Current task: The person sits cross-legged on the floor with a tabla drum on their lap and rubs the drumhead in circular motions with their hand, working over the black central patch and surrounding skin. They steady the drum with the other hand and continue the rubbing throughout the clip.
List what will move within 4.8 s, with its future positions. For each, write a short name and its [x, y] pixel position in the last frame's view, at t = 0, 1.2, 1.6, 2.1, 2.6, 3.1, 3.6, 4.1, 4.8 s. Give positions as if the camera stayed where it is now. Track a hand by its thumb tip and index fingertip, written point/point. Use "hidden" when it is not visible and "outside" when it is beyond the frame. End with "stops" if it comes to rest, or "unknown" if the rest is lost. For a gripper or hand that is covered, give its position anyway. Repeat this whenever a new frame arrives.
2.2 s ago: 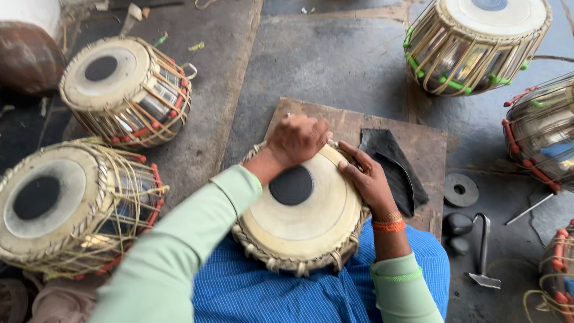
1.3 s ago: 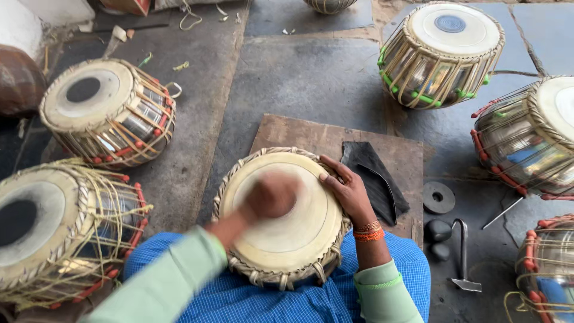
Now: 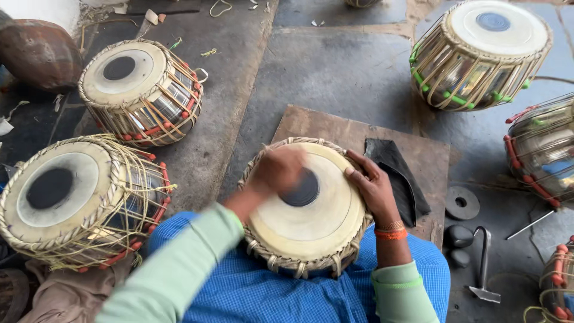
left hand: [309, 169]/[303, 171] [334, 183]/[325, 184] [323, 161]/[315, 164] [337, 189]/[326, 190] [336, 173]/[337, 172] [336, 165]/[332, 167] [337, 184]/[341, 188] [331, 155]/[330, 156] [325, 145]/[325, 145]

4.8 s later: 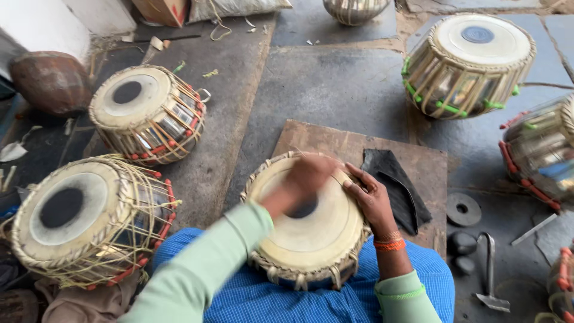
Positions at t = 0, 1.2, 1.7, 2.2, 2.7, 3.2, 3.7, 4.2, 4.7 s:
left hand: [325, 157]/[325, 157] [322, 174]/[320, 171] [324, 205]/[324, 201] [319, 188]/[318, 183] [336, 181]/[336, 176] [358, 204]/[360, 197] [351, 172]/[353, 164] [339, 175]/[338, 173] [345, 175]/[343, 169]
right hand: [346, 183]/[347, 165] [350, 185]/[349, 166] [351, 184]/[351, 166] [354, 182]/[355, 165] [353, 185]/[354, 166] [359, 182]/[352, 168] stops

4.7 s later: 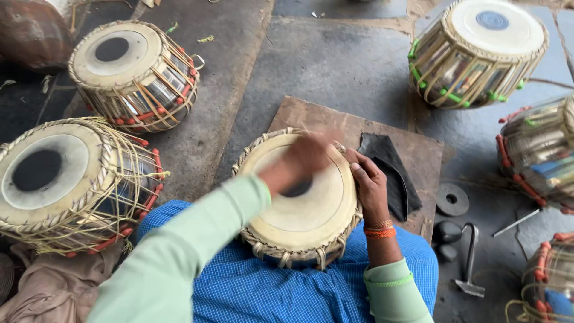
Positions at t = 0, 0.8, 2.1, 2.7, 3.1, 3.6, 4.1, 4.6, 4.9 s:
tabla drum with cream head, black patch and braided rim: [297, 197] [308, 198] [303, 197] [304, 198] [309, 197] [322, 201] [323, 214] [319, 212] [319, 211]
left hand: [340, 158]/[338, 152] [336, 210]/[335, 196] [345, 211]/[347, 187] [354, 193]/[355, 166] [359, 180]/[356, 151] [312, 144]/[305, 122] [307, 158]/[314, 143] [303, 157]/[309, 142] [301, 157]/[305, 141]
right hand: [355, 165]/[351, 151] [344, 146]/[343, 137] [339, 141]/[338, 133] [347, 144]/[339, 143] [354, 148]/[356, 143] [319, 175]/[326, 172] [313, 175]/[313, 168] [288, 211]/[289, 205] [284, 220]/[287, 216]

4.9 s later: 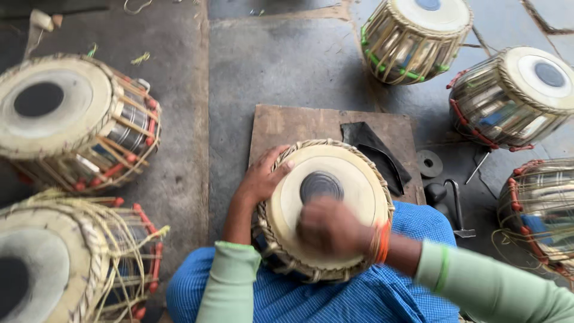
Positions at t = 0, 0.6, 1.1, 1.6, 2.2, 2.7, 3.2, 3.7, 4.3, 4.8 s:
tabla drum with cream head, black patch and braided rim: [323, 209] [309, 216] [313, 214] [316, 214] [318, 212] [321, 210] [316, 214] stops
right hand: [303, 231]/[305, 225] [299, 209]/[305, 205] [306, 173]/[311, 174] [298, 238]/[309, 233] [304, 204]/[314, 201] [319, 162]/[325, 168] [299, 241]/[311, 235] [307, 174]/[316, 176] [307, 191]/[315, 192] [301, 230]/[309, 226]

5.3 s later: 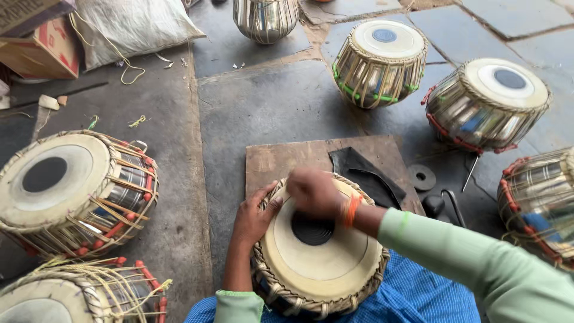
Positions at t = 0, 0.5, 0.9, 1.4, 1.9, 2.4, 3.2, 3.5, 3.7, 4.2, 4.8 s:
left hand: [281, 196]/[274, 181] [279, 197]/[277, 183] [278, 195]/[276, 182] [270, 196]/[273, 185] stops
right hand: [287, 213]/[293, 210] [283, 196]/[292, 195] [278, 213]/[279, 208] [276, 250]/[276, 243] [279, 213]/[283, 209] [276, 241]/[279, 236] [283, 197]/[286, 195] [277, 201]/[278, 198] [277, 220]/[279, 216] [290, 215]/[296, 211] [306, 222]/[317, 218]

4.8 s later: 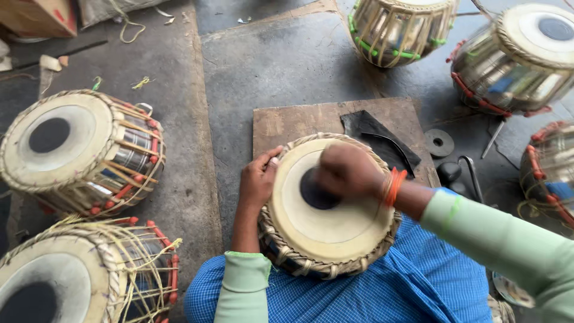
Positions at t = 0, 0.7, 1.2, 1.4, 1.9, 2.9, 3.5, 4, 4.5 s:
tabla drum with cream head, black patch and braided rim: [329, 205] [327, 206] [330, 204] [327, 205] [329, 205] [332, 203] [332, 203] [322, 203] [306, 204]
left hand: [275, 160]/[278, 148] [274, 159]/[278, 147] [275, 156]/[278, 144] [274, 162]/[278, 148] [276, 158]/[279, 146] [279, 158]/[282, 146] [281, 158]/[284, 145] [278, 183]/[273, 162] [272, 164]/[274, 158]
right hand: [314, 187]/[326, 183] [315, 221]/[330, 217] [323, 169]/[333, 169] [316, 211]/[325, 205] [317, 175]/[326, 173] [287, 156]/[291, 150] [327, 176]/[324, 168] [308, 167]/[301, 154] [332, 160]/[341, 144]

